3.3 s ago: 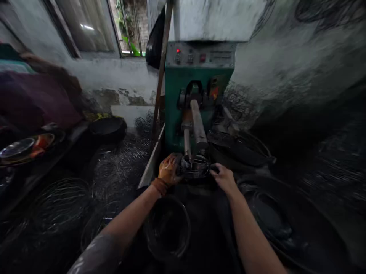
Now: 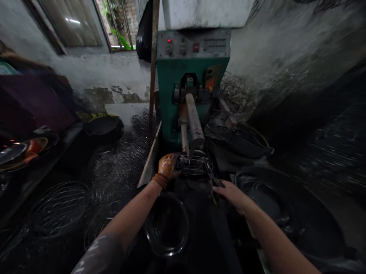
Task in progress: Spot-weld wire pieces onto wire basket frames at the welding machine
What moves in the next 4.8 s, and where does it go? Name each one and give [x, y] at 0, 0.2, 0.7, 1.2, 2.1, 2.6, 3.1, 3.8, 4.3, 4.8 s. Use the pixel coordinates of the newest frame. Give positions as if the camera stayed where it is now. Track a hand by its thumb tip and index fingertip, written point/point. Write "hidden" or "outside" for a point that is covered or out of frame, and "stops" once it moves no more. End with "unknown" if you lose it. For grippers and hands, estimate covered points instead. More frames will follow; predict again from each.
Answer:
dark metal pliers: [213, 183] [212, 184] [210, 190] [216, 187] [213, 184] [216, 177] [216, 183] [212, 180] [212, 172] [213, 178]
right hand: [210, 188]/[209, 187] [208, 185]/[208, 185] [207, 186]/[205, 185] [214, 188]/[213, 185] [207, 185]/[209, 185] [216, 182]/[215, 184] [213, 189]/[213, 188] [209, 184]/[208, 185] [212, 179]/[213, 180] [212, 183]/[212, 186]

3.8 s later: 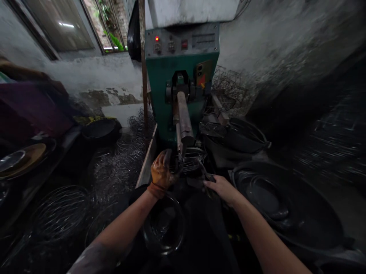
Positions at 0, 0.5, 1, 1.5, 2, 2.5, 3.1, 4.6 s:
round wire basket frame: [187, 163] [189, 162] [188, 164] [188, 176] [185, 176] [185, 166] [185, 163] [187, 168]
dark metal pliers: [206, 178] [207, 170] [207, 176] [195, 195] [205, 190] [203, 180] [202, 175] [206, 184]
left hand: [180, 168]/[171, 151] [176, 169]/[175, 157] [174, 171]/[174, 158] [179, 183]/[178, 175] [177, 179]/[177, 176] [178, 167]/[179, 164] [178, 167]/[178, 164] [179, 174]/[181, 170]
right hand: [203, 183]/[203, 184] [207, 177]/[208, 178] [207, 181]/[207, 184] [196, 201]/[194, 198] [204, 200]/[204, 198] [199, 185]/[198, 184] [197, 180]/[197, 178] [202, 190]/[204, 188]

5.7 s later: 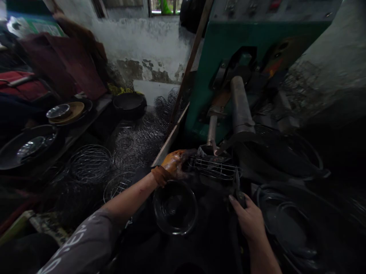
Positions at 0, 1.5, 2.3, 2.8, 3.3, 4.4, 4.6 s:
round wire basket frame: [213, 167] [216, 159] [213, 162] stops
dark metal pliers: [238, 191] [230, 180] [227, 184] [228, 180] stops
left hand: [196, 174]/[197, 153] [204, 159]/[208, 146] [195, 161]/[206, 148] [197, 159]/[206, 144] [200, 158]/[206, 144] [201, 163]/[204, 146] [200, 163]/[204, 147]
right hand: [231, 196]/[231, 195] [225, 181]/[223, 180] [223, 188]/[221, 188] [223, 184]/[222, 184] stops

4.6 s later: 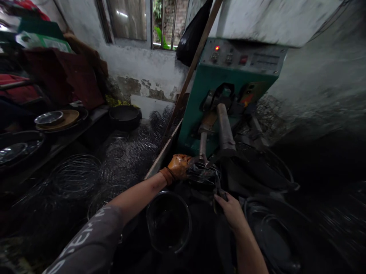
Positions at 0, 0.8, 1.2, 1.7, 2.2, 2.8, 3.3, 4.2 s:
left hand: [193, 175]/[197, 160] [195, 177]/[198, 160] [196, 177]/[199, 159] [196, 177]/[199, 160] [196, 178]/[199, 159] [197, 177]/[199, 159] [195, 176]/[199, 159] [182, 181]/[182, 161]
right hand: [216, 194]/[214, 194] [217, 193]/[216, 193] [217, 193]/[216, 194] [217, 193]/[216, 194] [216, 193]/[215, 194] [217, 194]/[216, 194] [216, 194]/[216, 195] [212, 201]/[212, 201]

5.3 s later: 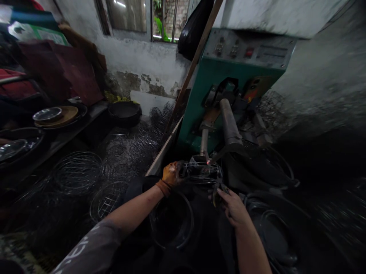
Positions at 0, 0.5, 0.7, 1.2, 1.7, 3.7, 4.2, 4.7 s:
round wire basket frame: [201, 172] [201, 169] [202, 169] [201, 167] [202, 168] [191, 177] [189, 177] [189, 167]
dark metal pliers: [220, 192] [217, 185] [218, 185] [220, 186] hidden [224, 216] [248, 238] [270, 258]
left hand: [189, 179]/[183, 164] [191, 178]/[183, 167] [190, 178]/[184, 166] [189, 176]/[185, 164] [186, 176]/[183, 164] [173, 183]/[174, 170] [172, 182]/[172, 167] [166, 168]/[162, 158]

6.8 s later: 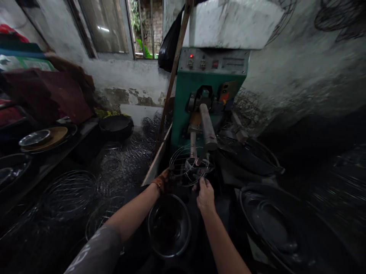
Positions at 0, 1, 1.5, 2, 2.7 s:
small bent wire piece: hidden hidden hidden [172, 256] [194, 188]
right hand: [200, 175]/[198, 178] [170, 238]/[165, 231] [170, 231]/[164, 225] [170, 264]/[170, 265] [191, 184]/[192, 186]

